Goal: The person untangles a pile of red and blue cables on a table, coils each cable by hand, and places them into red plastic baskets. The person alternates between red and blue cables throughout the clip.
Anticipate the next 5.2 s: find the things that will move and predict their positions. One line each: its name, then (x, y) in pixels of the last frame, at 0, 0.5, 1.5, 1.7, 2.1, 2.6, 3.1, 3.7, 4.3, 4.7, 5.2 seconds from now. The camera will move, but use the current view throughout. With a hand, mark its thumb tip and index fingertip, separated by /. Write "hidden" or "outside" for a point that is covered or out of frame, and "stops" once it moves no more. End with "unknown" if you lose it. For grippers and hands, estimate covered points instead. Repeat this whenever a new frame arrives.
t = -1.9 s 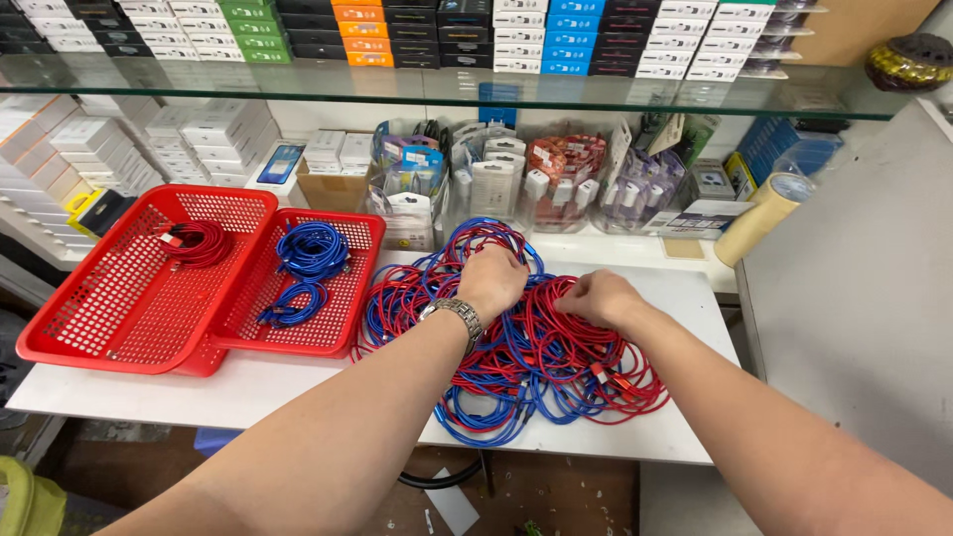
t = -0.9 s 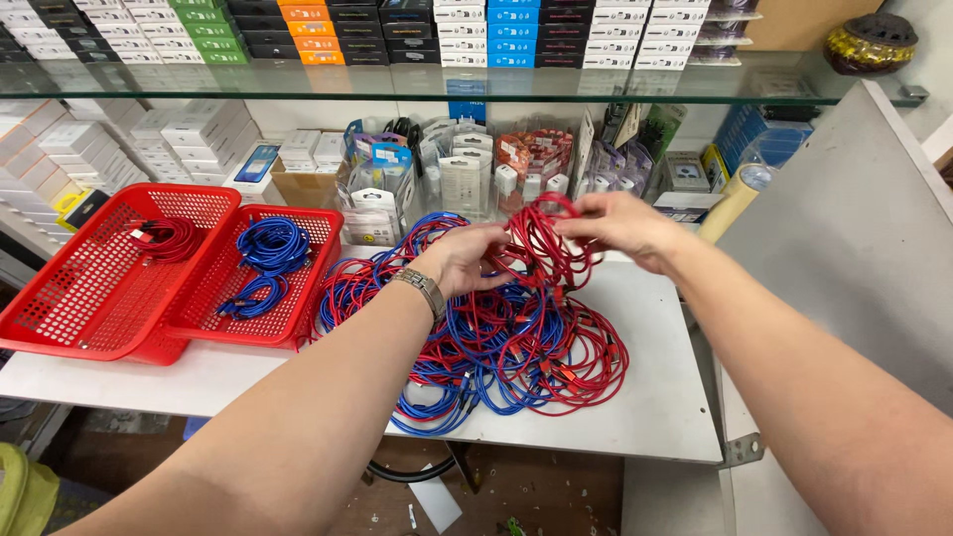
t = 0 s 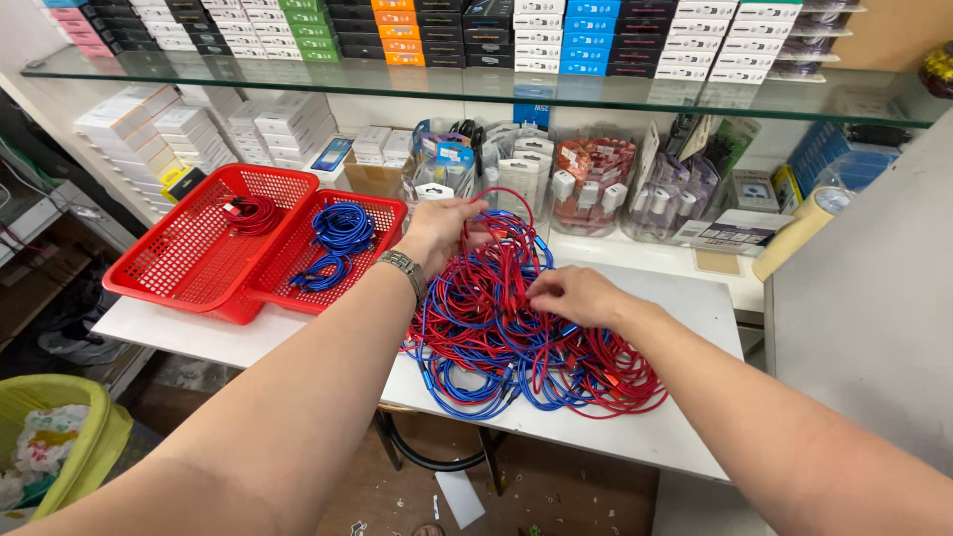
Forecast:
red braided cable: (514, 261) (605, 241) (578, 153) (544, 133) (473, 209) (519, 227) (561, 99) (496, 152) (494, 199) (534, 110) (526, 229)
left hand: (477, 207)/(482, 210) (442, 225)/(436, 208) (491, 239)/(489, 251) (468, 182)/(475, 192) (393, 180)/(402, 183) (406, 194)/(413, 197) (428, 261)/(434, 268) (428, 147)/(447, 151) (498, 194)/(519, 213) (529, 220)/(522, 198) (505, 213)/(525, 214)
right hand: (538, 302)/(539, 288) (624, 240)/(621, 253) (634, 139)/(615, 146) (556, 170)/(545, 176) (516, 214)/(520, 208) (560, 212)/(561, 227) (573, 89)/(544, 90) (547, 243)/(545, 257) (535, 245)/(534, 225) (589, 215)/(588, 233) (555, 253)/(549, 229)

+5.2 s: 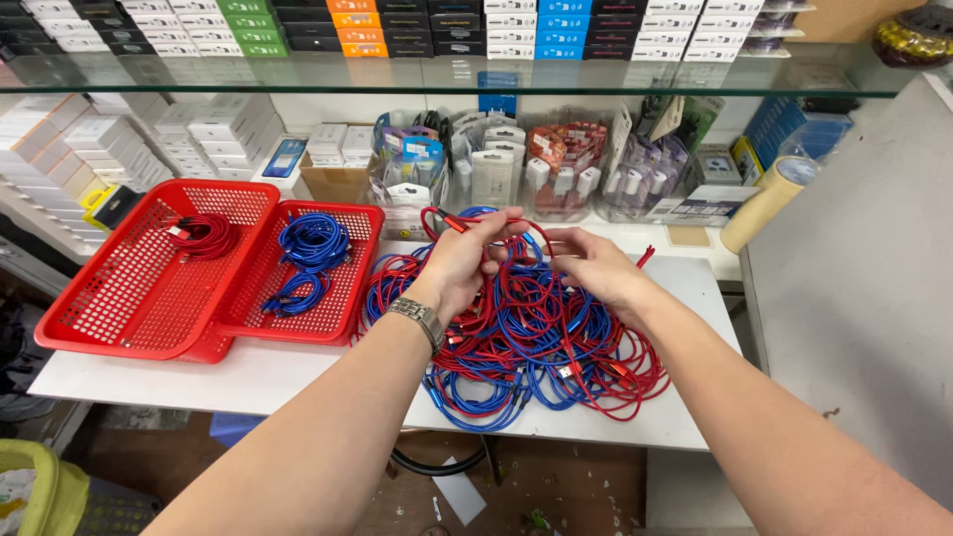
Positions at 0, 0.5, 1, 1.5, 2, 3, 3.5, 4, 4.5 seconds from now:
red braided cable: (521, 228) (513, 207) (481, 258) (443, 185) (450, 174) (498, 230) (489, 198) (548, 208) (517, 250)
left hand: (500, 214)/(519, 213) (361, 151)/(386, 151) (487, 253)/(502, 277) (356, 170)/(380, 195) (416, 78)/(451, 82) (482, 195)/(498, 227) (470, 142)/(517, 139) (520, 207)/(551, 259) (525, 211)/(540, 243)
right hand: (556, 252)/(545, 226) (649, 229)/(637, 255) (515, 231)/(497, 245) (535, 190)/(518, 211) (486, 248)/(475, 264) (539, 217)/(532, 235) (503, 297)/(476, 317) (625, 173)/(616, 186) (586, 231)/(576, 257)

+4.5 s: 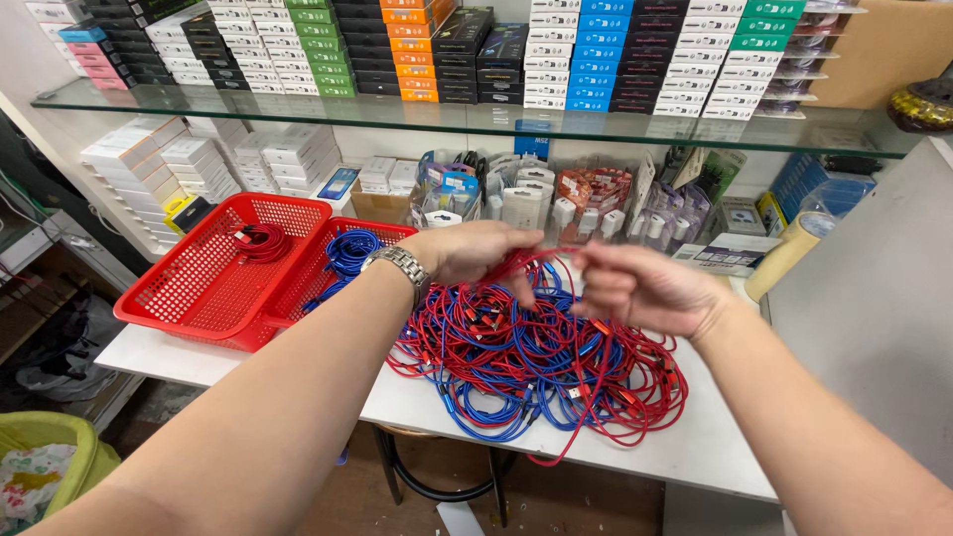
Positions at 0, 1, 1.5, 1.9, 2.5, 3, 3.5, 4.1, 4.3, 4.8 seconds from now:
red braided cable: (533, 262) (547, 235) (536, 250) (548, 269) (558, 269) (560, 258) (536, 262) (384, 229) (323, 234) (274, 253)
left hand: (542, 229)/(556, 261) (540, 171)/(596, 198) (534, 221)/(539, 248) (562, 207)/(560, 245) (544, 255)/(539, 269) (546, 246)/(544, 264) (517, 247)/(518, 259) (367, 234)/(370, 226) (305, 237)/(305, 231) (265, 266)/(265, 266)
right hand: (593, 247)/(584, 268) (635, 238)/(622, 246) (551, 263)/(540, 268) (585, 246)/(580, 243) (581, 248)/(589, 236) (568, 238)/(575, 230) (557, 236)/(535, 249) (417, 219)/(413, 217) (356, 224)/(355, 222) (302, 238)/(298, 235)

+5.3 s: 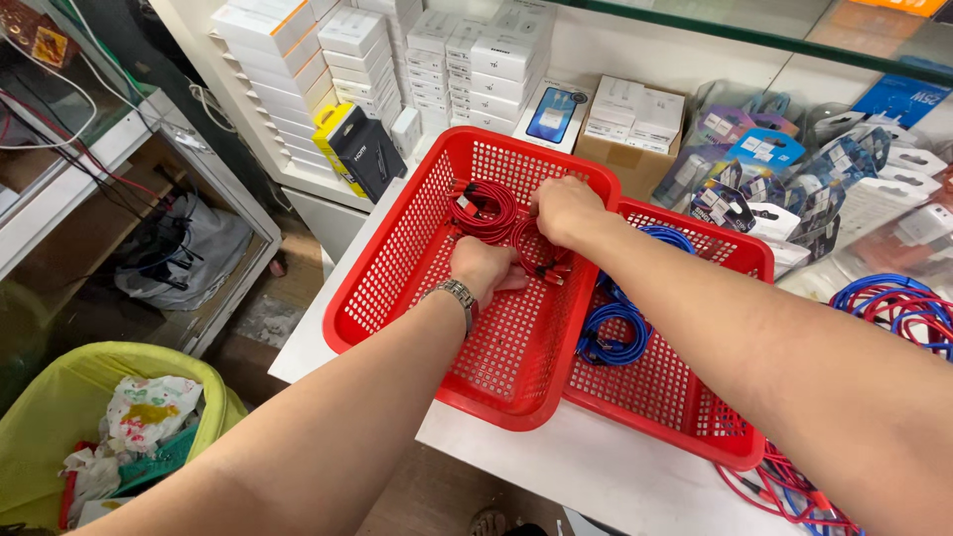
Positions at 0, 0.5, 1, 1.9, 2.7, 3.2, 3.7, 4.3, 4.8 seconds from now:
red braided cable: (538, 247) (567, 261) stops
red braided cable: hidden hidden (784, 254) outside outside outside outside outside outside
left hand: (516, 250)/(516, 259) (546, 204)/(550, 214) (783, 235)/(779, 242) outside (882, 316)/(871, 363) outside outside outside outside
right hand: (549, 218)/(534, 216) (576, 206)/(578, 197) (813, 265)/(807, 252) outside outside outside outside outside outside

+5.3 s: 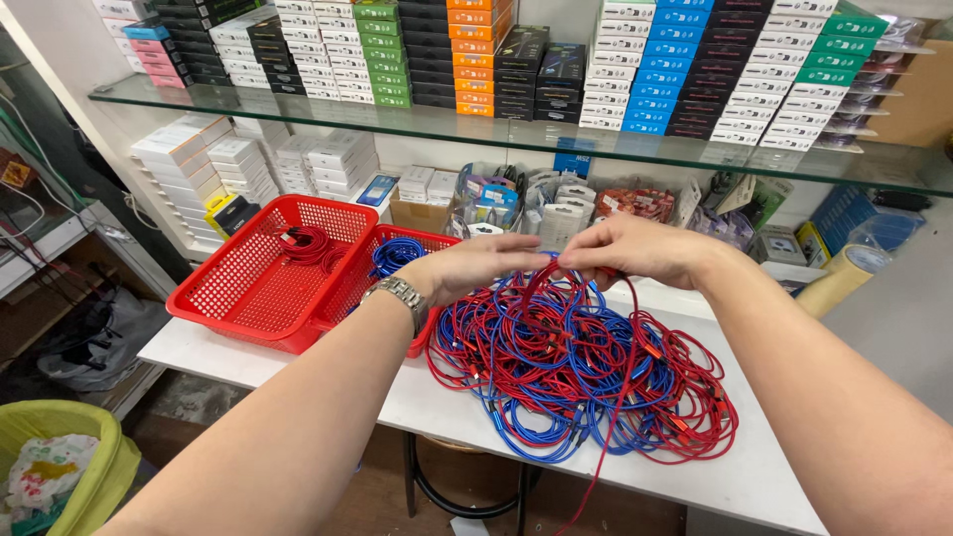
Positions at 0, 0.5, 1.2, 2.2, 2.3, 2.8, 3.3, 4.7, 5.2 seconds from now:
red braided cable: (551, 271) (539, 221) (543, 246) (463, 223) (462, 230) (571, 250) (571, 244) (587, 241) (553, 269)
left hand: (539, 259)/(537, 245) (424, 194)/(438, 204) (499, 224)/(519, 237) (452, 163)/(467, 175) (473, 175)/(483, 189) (564, 223)/(593, 246) (571, 214)/(598, 236) (593, 184)/(625, 204) (554, 263)/(559, 283)
right hand: (574, 253)/(570, 267) (650, 258)/(647, 267) (584, 259)/(567, 279) (525, 370)/(520, 397) (542, 314)/(523, 338) (634, 194)/(625, 205) (620, 202)/(606, 218) (624, 237)/(611, 244) (596, 254)/(585, 273)

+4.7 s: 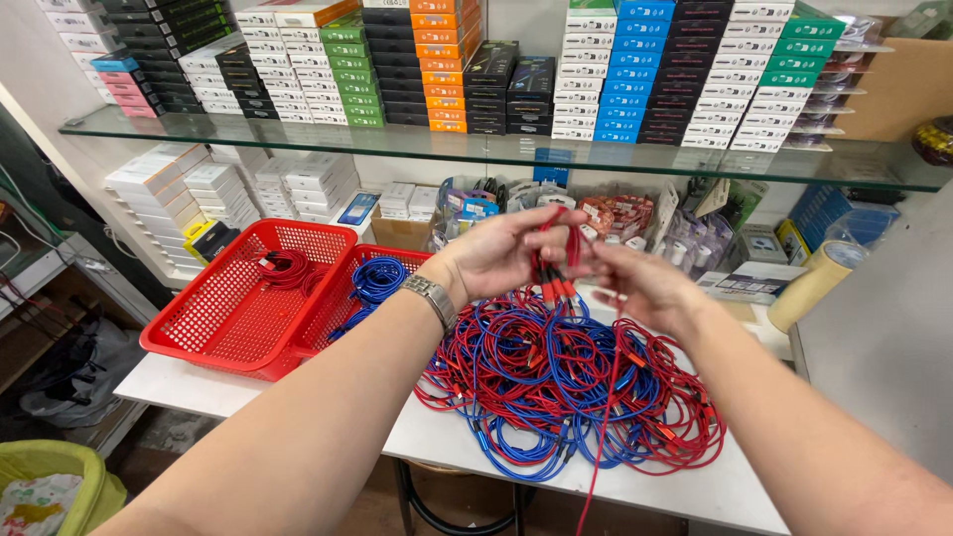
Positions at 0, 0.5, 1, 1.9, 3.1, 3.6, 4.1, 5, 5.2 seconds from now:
red braided cable: (558, 253) (527, 282) (512, 245) (516, 231) (529, 272) (528, 290) (538, 310) (377, 269) (323, 258)
left hand: (557, 197)/(591, 215) (528, 276)/(536, 295) (505, 190)/(526, 198) (514, 159)/(531, 187) (541, 223)/(531, 257) (521, 232)/(525, 263) (524, 270)/(541, 280) (355, 253)/(371, 249) (290, 248)/(308, 236)
right hand: (598, 245)/(586, 253) (567, 265)/(557, 285) (529, 290)/(509, 303) (532, 278)/(523, 277) (526, 266)/(520, 266) (539, 269)/(535, 261) (561, 286)/(551, 291) (404, 247)/(397, 244) (344, 236)/(342, 232)

